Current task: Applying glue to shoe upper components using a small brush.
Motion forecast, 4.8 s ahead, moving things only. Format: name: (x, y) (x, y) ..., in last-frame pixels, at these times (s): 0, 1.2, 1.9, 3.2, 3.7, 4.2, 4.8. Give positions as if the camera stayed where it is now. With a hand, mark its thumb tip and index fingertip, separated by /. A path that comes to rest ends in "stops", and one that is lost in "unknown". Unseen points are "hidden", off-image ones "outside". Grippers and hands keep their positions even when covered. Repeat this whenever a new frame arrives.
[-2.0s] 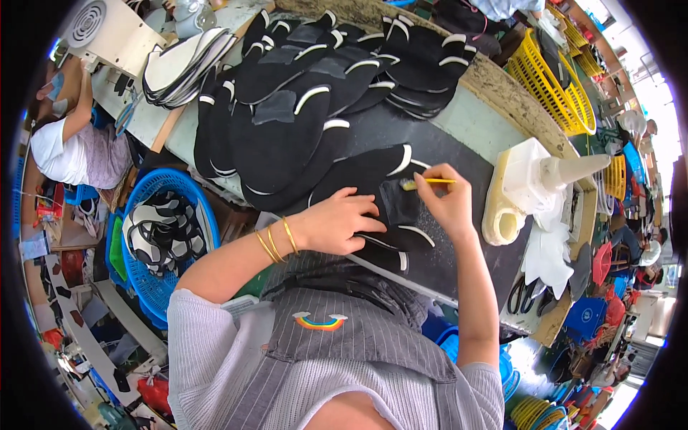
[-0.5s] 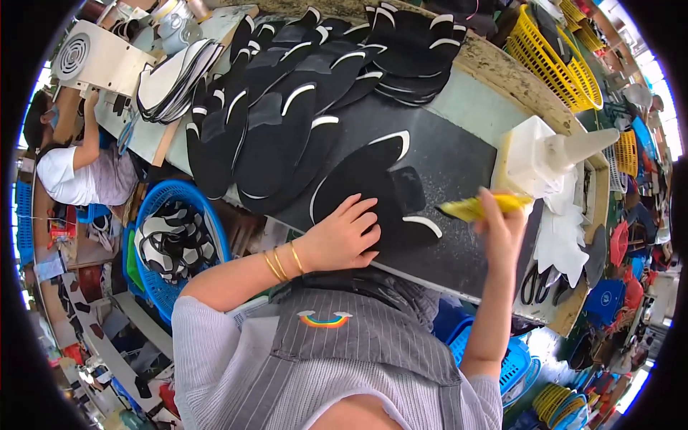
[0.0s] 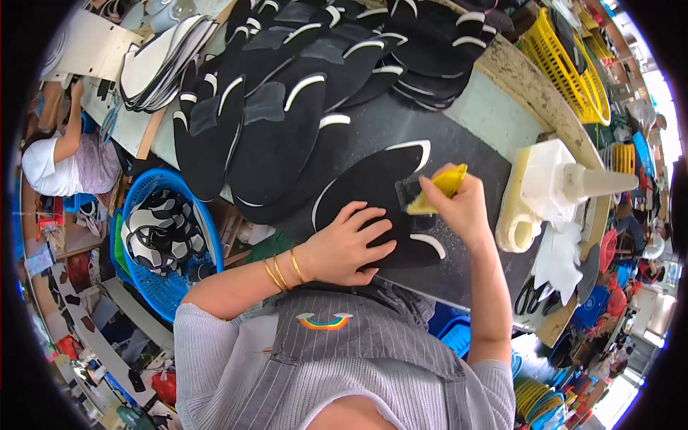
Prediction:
yellow glue brush: (439, 188) (457, 220) (499, 254) (505, 242) (505, 242) (505, 242) (487, 251)
black shoe upper with white trim: (373, 197) (373, 197) (331, 62) stops
stack of black shoe uppers: (435, 54) (435, 54) (435, 54) (420, 64) (553, 74) (461, 225) (383, 219)
left hand: (371, 270)/(391, 248) (364, 265)/(389, 242) (399, 105)/(404, 72) (421, 89)/(421, 82) (470, 50)/(437, 33) (408, 251)/(418, 157) (417, 206)/(412, 183)
right hand: (421, 183)/(431, 188) (443, 221)/(451, 222) (512, 254)/(528, 250) (451, 67)/(444, 74) (584, 111)/(580, 101) (497, 281)/(500, 227) (495, 273)/(498, 245)

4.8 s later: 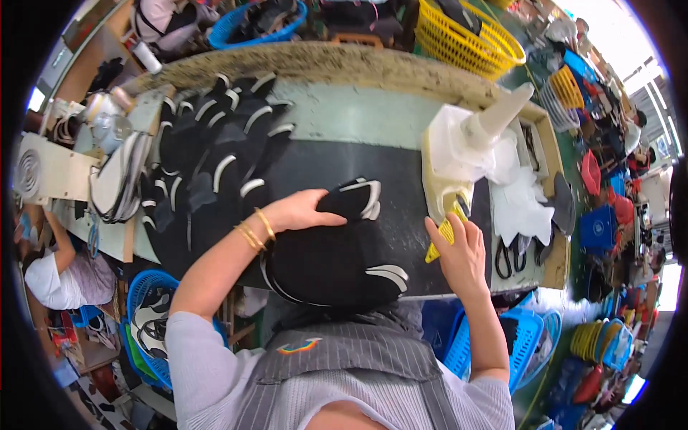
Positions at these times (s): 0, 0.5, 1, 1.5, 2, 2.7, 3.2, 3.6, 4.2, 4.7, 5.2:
yellow glue brush: (443, 236) (475, 211) (481, 235) (389, 214) (388, 231) (385, 207) (487, 211) (484, 213) (388, 221) (415, 229) (407, 232)
black shoe upper with white trim: hidden (330, 249) (330, 249) (330, 249) (330, 249) (330, 249) (323, 201) (293, 126) stops
left hand: (342, 224)/(338, 208) (331, 316)/(351, 268) (329, 310)/(335, 267) (332, 311)/(345, 276) (333, 311)/(345, 279) (328, 302)/(341, 281) (269, 241)/(290, 206) (329, 299)/(347, 261) (328, 309)/(341, 270) (327, 311)/(338, 277) (318, 302)/(340, 278)
right hand: (448, 251)/(434, 225) (470, 204)/(467, 200) (487, 224)/(482, 223) (368, 212)/(371, 214) (360, 230)/(366, 231) (364, 208)/(370, 206) (484, 201)/(482, 203) (480, 196)/(478, 203) (358, 206)/(366, 212) (391, 227)/(396, 226) (393, 227)/(395, 225)

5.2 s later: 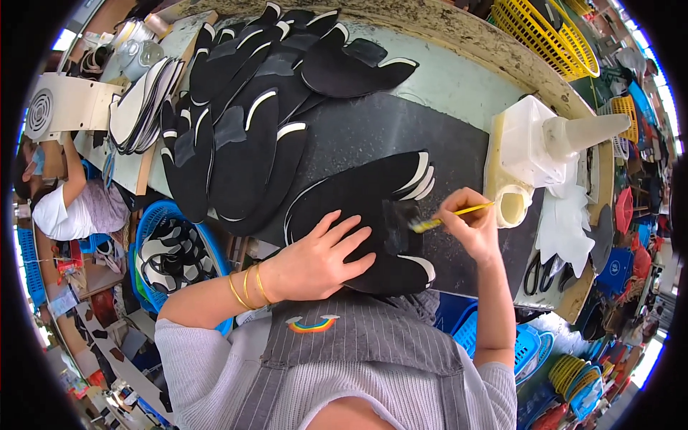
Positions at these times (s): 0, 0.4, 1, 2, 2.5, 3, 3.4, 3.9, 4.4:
yellow glue brush: (449, 217) (441, 236) (524, 233) (430, 194) (422, 241) (446, 208) (448, 250) (539, 216) (482, 222)
black shoe upper with white trim: (360, 221) (360, 221) (369, 203) (353, 94) stops
black shoe upper with white trim: hidden hidden hidden (357, 225) (357, 225) (357, 225) (357, 225) (281, 69) (290, 94)
left hand: (338, 278)/(369, 258) (331, 270)/(367, 257) (295, 241)/(333, 215) (346, 287)/(373, 250) (341, 291)/(369, 262) (337, 287)/(369, 267) (342, 270)/(374, 257) (336, 205)/(347, 155) (337, 288)/(362, 257)
right hand: (442, 214)/(444, 212) (430, 236)/(433, 232) (527, 224)/(523, 224) (419, 183)/(424, 193) (407, 241)/(417, 241) (433, 211)/(437, 213) (439, 251)/(444, 250) (541, 202)/(537, 206) (483, 205)/(480, 207)

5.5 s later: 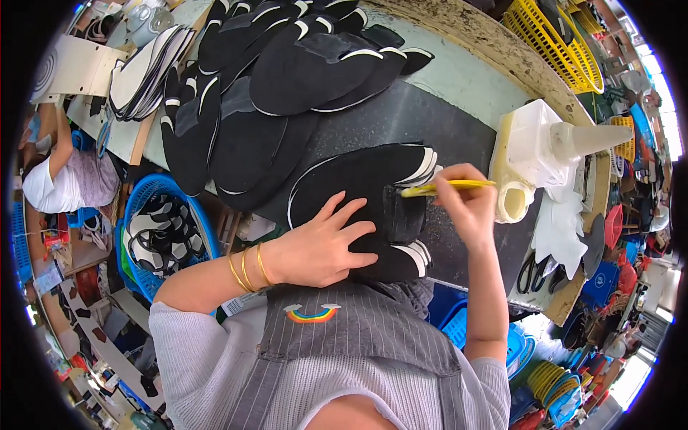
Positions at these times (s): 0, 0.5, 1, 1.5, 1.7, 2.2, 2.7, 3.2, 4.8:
yellow glue brush: (445, 187) (440, 221) (549, 228) (507, 229) (432, 189) (424, 202) (444, 187) (445, 223) (433, 196)
black shoe upper with white trim: (360, 211) (360, 211) (266, 49) (252, 91) stops
left hand: (347, 271)/(371, 260) (345, 265)/(371, 253) (233, 134)/(242, 76) (339, 271)/(372, 242) (344, 274)/(371, 247) (347, 264)/(373, 258) (346, 263)/(370, 258) (346, 260)/(372, 254) (337, 271)/(370, 241)
right hand: (435, 179)/(439, 180) (434, 217)/(437, 218) (556, 215)/(549, 220) (514, 208)/(510, 213) (424, 177)/(425, 182) (410, 195)/(416, 199) (436, 180)/(438, 182) (433, 220)/(438, 220) (423, 183)/(428, 191)

